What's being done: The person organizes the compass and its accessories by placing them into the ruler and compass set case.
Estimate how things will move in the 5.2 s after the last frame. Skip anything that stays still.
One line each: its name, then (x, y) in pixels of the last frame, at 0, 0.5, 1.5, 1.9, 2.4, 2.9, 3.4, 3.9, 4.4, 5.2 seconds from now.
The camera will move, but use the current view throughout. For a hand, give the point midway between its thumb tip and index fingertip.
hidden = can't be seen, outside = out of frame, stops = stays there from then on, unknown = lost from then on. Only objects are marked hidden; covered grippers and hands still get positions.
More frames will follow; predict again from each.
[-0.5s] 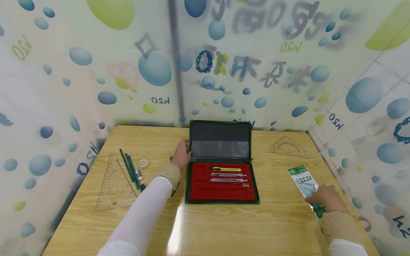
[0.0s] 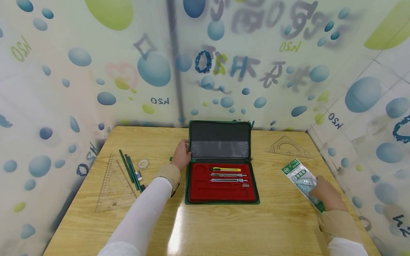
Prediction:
green and white packaged template set: (303, 184) (299, 178) (237, 143) (221, 135) (217, 136) (219, 142) (218, 148) stops

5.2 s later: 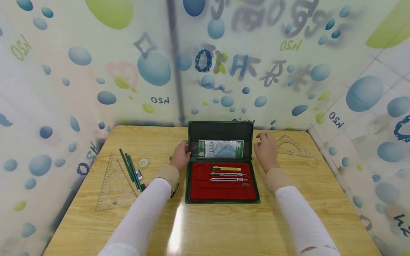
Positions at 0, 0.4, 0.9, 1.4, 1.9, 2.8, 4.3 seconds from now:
clear set square with protractor: (288, 146) (288, 146) (288, 147) (283, 155) (279, 154) (281, 156) (285, 148)
right hand: (254, 140) (267, 150) (271, 153) (263, 159) (286, 158) (295, 166) (294, 152)

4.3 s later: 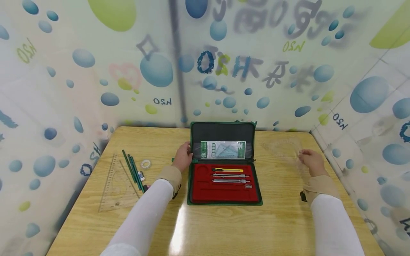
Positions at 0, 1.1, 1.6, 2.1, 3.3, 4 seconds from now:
clear set square with protractor: (288, 149) (239, 133) (227, 132) (224, 133) (221, 138) (222, 140)
right hand: (296, 153) (256, 135) (236, 129) (234, 129) (227, 134) (233, 137)

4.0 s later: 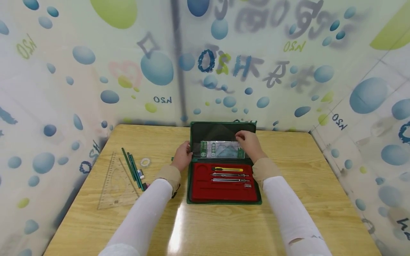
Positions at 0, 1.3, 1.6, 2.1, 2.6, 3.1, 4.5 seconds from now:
right hand: (232, 136) (236, 141) (237, 143) (234, 140) (219, 131) (219, 135) (252, 149)

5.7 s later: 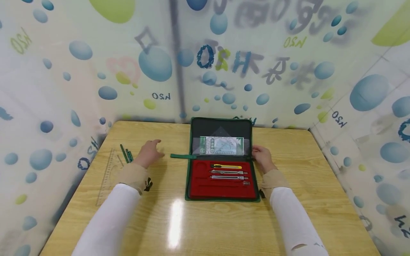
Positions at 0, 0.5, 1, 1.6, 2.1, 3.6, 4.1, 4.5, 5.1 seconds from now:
small roll of clear tape: (145, 158) (146, 156) (148, 156) (161, 155) (173, 156) (202, 167) stops
left hand: (159, 147) (143, 157) (144, 156) (159, 154) (171, 155) (201, 168) (200, 169) (199, 166) (158, 158)

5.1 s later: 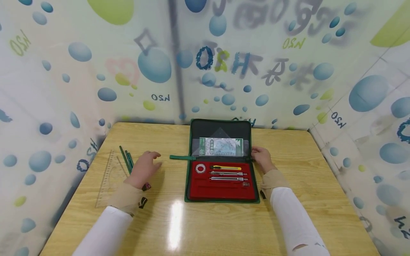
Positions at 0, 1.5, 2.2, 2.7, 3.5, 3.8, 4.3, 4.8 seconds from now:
white and blue eraser: hidden hidden (149, 167) (160, 166) (192, 177) (198, 180) (202, 181) (202, 182)
left hand: (157, 160) (145, 169) (143, 170) (155, 168) (188, 179) (195, 181) stops

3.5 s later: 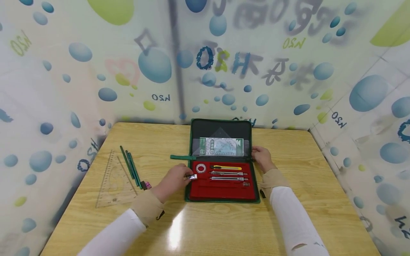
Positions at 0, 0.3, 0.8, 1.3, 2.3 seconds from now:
white and blue eraser: (192, 177) (199, 180) stops
left hand: (188, 179) (195, 181) (197, 183) (197, 183) (177, 172)

